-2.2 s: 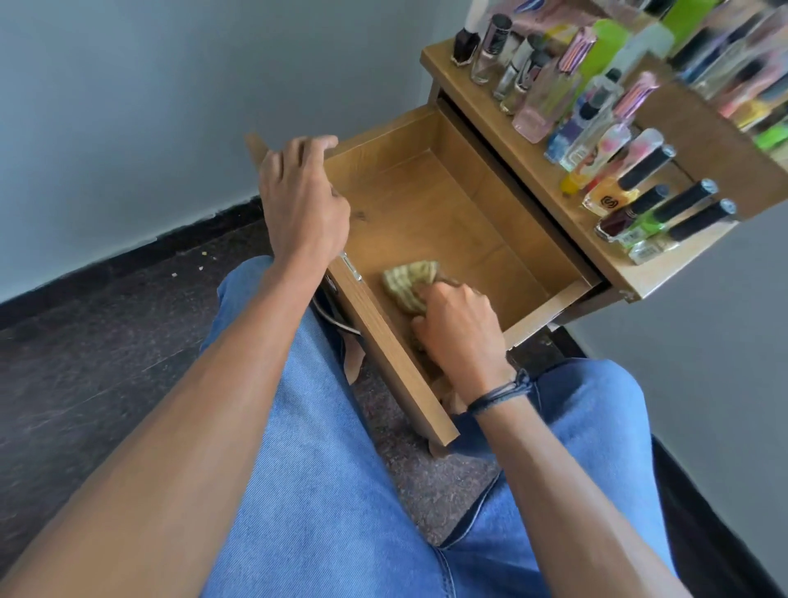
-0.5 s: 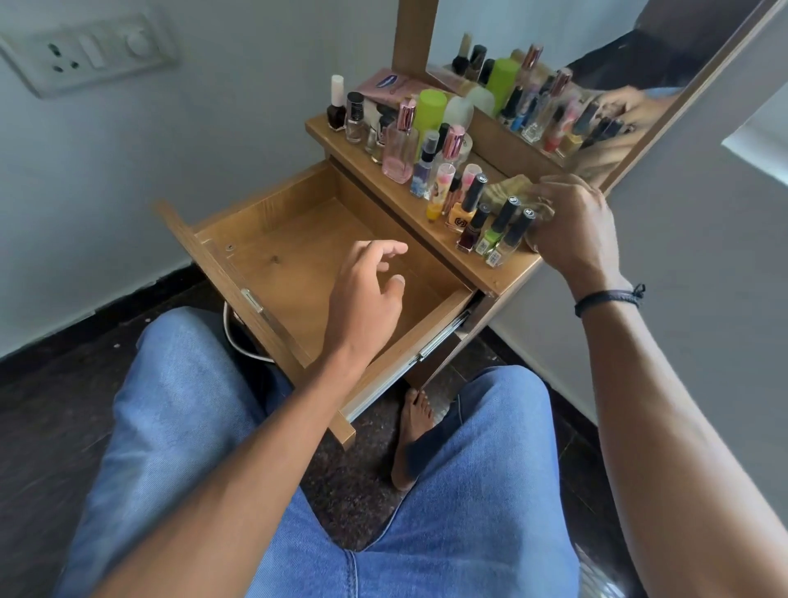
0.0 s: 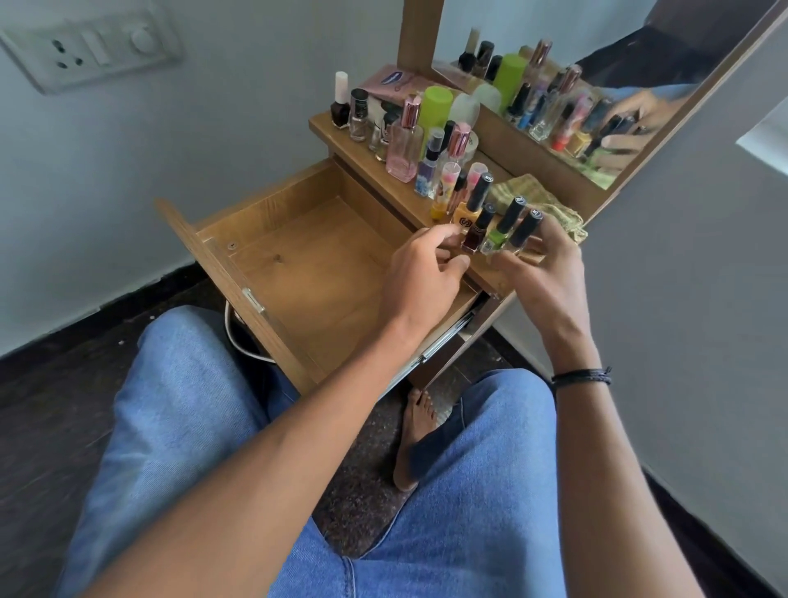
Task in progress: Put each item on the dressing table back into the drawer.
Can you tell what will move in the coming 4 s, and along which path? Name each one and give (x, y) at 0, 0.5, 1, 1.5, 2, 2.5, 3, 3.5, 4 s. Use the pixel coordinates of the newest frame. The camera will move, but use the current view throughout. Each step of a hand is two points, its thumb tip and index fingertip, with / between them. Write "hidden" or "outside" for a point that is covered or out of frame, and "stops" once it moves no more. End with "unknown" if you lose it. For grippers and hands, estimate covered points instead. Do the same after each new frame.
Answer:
dark red nail polish: (477, 231) (475, 232) (434, 244) (282, 243) (254, 237) (240, 254) (237, 249) hidden hidden
green nail polish: (502, 227) (499, 232) (459, 236) (302, 242) (275, 247) (277, 249) (268, 251) (242, 254) (242, 258)
clear nail polish with dark cap: (520, 234) (518, 239) (478, 244) (318, 238) (289, 243) (291, 246) (282, 248) (259, 252) (269, 243)
left hand: (461, 255)/(457, 224) (472, 255)/(466, 221) (431, 265)/(426, 243) (292, 262)/(280, 250) (252, 250)/(251, 232) (239, 244)/(229, 223) (217, 232)/(223, 219) (215, 223)/(234, 216) (205, 227)/(230, 218)
right hand: (489, 253)/(503, 218) (477, 249)/(494, 235) (436, 261)/(451, 229) (300, 265)/(304, 247) (276, 268)/(283, 249) (282, 268)/(286, 252) (272, 268)/(276, 249) (255, 273)/(252, 257) (270, 265)/(278, 248)

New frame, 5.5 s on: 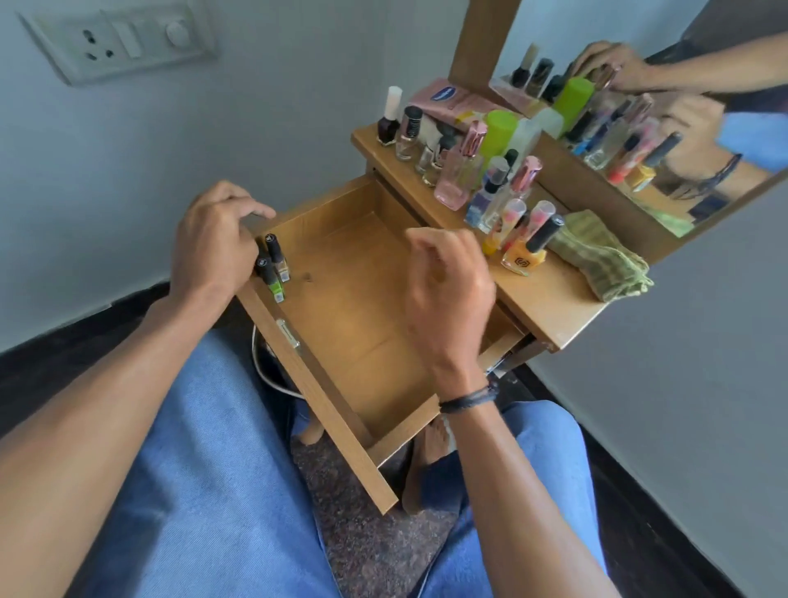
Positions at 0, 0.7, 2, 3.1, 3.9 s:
wide yellow-orange nail polish: (528, 250) (527, 248) (321, 255) (297, 253) (299, 276)
left hand: (223, 234)/(268, 212) (466, 265)/(485, 235) (254, 267)/(269, 239) stops
right hand: (430, 248)/(415, 233) (513, 268)/(549, 240) (317, 274)/(326, 268) (304, 281)/(296, 244) (291, 294)/(291, 272)

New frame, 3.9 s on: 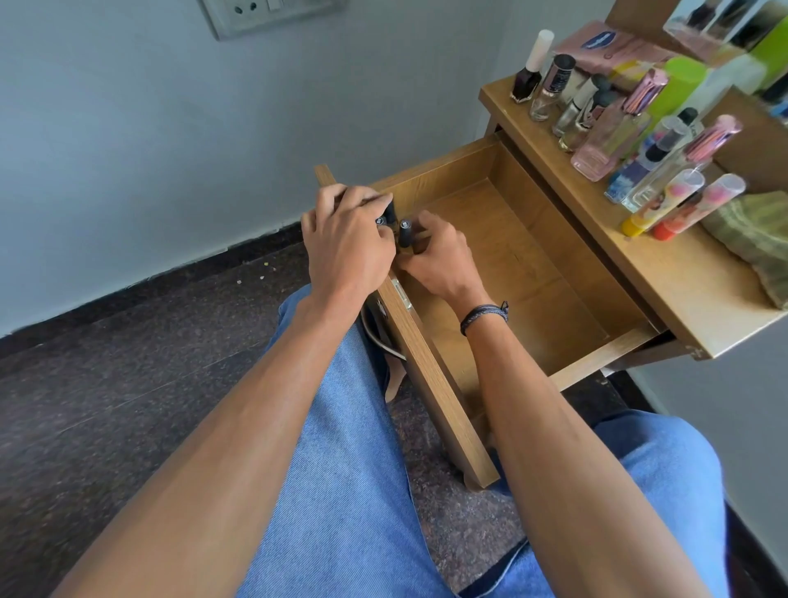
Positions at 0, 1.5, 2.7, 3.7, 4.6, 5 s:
wide yellow-orange nail polish: (405, 239) (404, 242) (409, 230) (408, 226) (401, 220) (404, 219)
left hand: (373, 227)/(385, 193) (374, 228)/(389, 211) (380, 215)/(401, 198) (398, 194)/(412, 186) (376, 183)/(399, 173) (378, 195)/(402, 184)
right hand: (397, 257)/(400, 234) (399, 267)/(406, 231) (408, 247)/(407, 227) (408, 247)/(412, 220) (399, 243)/(406, 218) (401, 248)/(400, 221)

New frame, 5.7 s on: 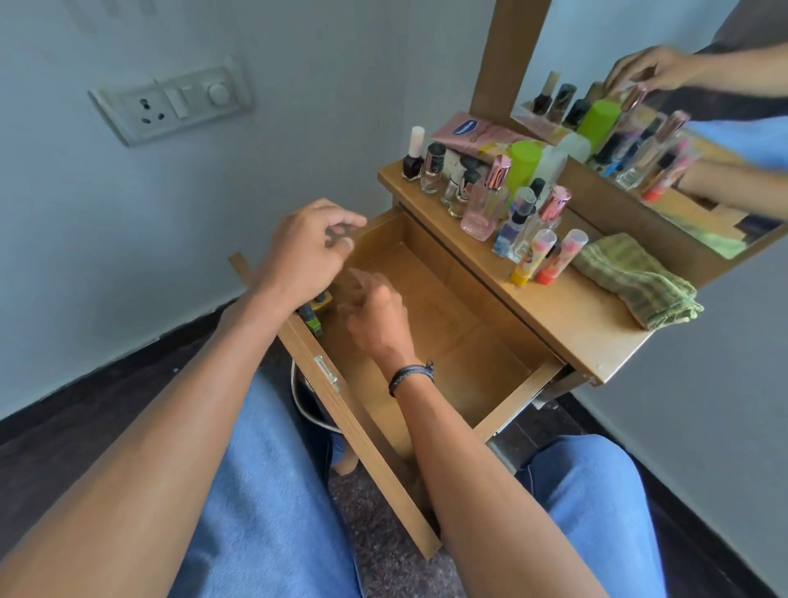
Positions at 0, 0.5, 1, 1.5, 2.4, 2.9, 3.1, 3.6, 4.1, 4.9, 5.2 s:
pink tube with yellow cap: (532, 258) (532, 258) (532, 258) (532, 258) (424, 278) (355, 338) (343, 340) (334, 348) stops
pink tube with red cap: (561, 256) (561, 256) (561, 256) (561, 256) (475, 302) (366, 351) (354, 355) (345, 361) stops
left hand: (345, 239)/(364, 220) (449, 219)/(451, 162) (429, 215)/(445, 179) (508, 267)/(509, 245) (425, 295)/(419, 286) (344, 347)/(353, 336) (341, 346)/(353, 332) (312, 329)/(347, 327) (330, 301)/(367, 297) (494, 270)/(493, 231) (511, 258)/(502, 239)
right hand: (343, 309)/(349, 272) (423, 315)/(421, 301) (430, 308)/(424, 297) (593, 264)/(614, 244) (469, 311)/(480, 300) (362, 360)/(369, 348) (351, 363)/(357, 353) (363, 376)/(346, 365) (436, 332)/(420, 317) (516, 254)/(545, 228) (517, 254)/(540, 256)

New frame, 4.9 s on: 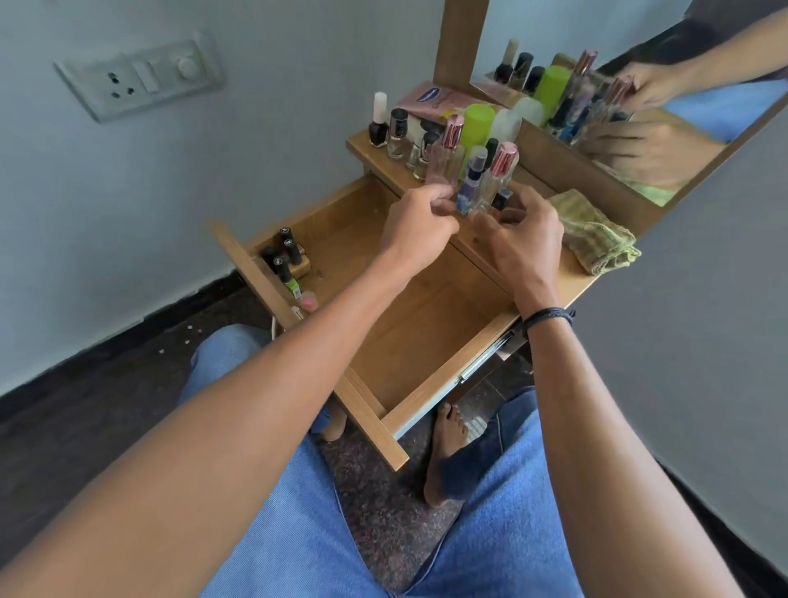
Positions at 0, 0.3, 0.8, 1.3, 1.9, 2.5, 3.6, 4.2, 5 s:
blue nail polish: (468, 187) (468, 190) (465, 217) (366, 318) (367, 360) (372, 379) (391, 402) stops
slim clear perfume bottle with pink cap: (494, 178) (495, 181) (491, 216) (381, 318) (385, 357) (390, 373) (404, 382) stops
small peach bottle with black cap: (499, 203) (504, 204) (501, 232) (400, 319) (402, 345) (406, 354) (405, 348) (384, 367) (380, 389)
left hand: (454, 225)/(454, 189) (469, 212)/(461, 196) (463, 236)/(446, 234) (383, 341)/(381, 320) (362, 360)/(375, 335) (352, 361)/(386, 359) (365, 365)/(399, 384) (345, 331)/(366, 339) (368, 367)/(387, 379)
right hand: (474, 209)/(502, 185) (476, 210)/(497, 211) (466, 242)/(484, 222) (387, 345)/(394, 334) (399, 369)/(387, 349) (413, 364)/(390, 367) (412, 363)/(389, 359) (410, 365)/(371, 355) (402, 370)/(381, 373)

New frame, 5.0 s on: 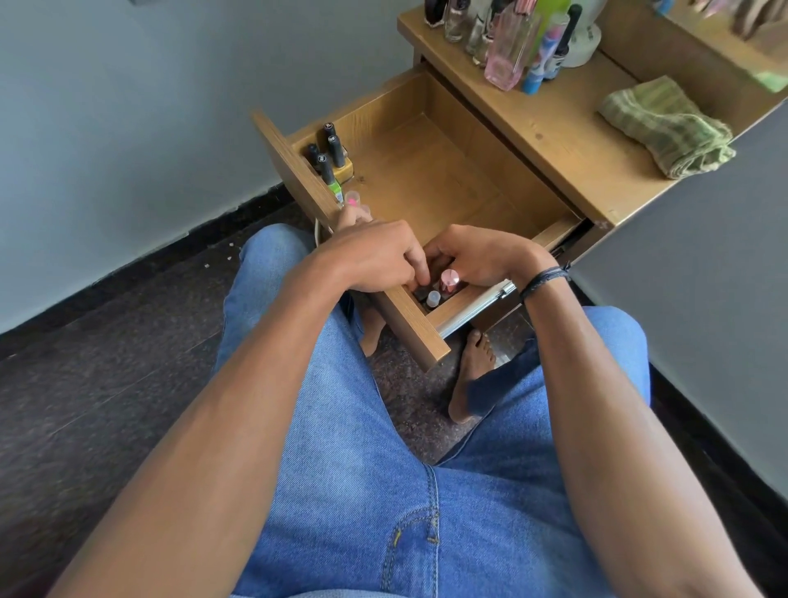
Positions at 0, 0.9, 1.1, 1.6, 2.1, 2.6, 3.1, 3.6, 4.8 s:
pink perfume bottle: (510, 48) (510, 48) (511, 43) (524, 53) (526, 49) (516, 56) (440, 166) (426, 250) (419, 274)
left hand: (411, 268)/(429, 282) (471, 111)/(464, 68) (498, 77)/(468, 49) (511, 100)/(504, 56) (531, 67)/(511, 56) (519, 73)/(503, 72) (447, 179)/(437, 164) (417, 246)/(409, 238) (389, 248)/(417, 266)
right hand: (443, 278)/(421, 280) (543, 82)/(552, 61) (553, 94)/(563, 68) (554, 91)/(562, 67) (545, 96)/(550, 76) (546, 98)/(548, 76) (498, 120)/(496, 102) (441, 236)/(432, 225) (460, 253)/(435, 256)

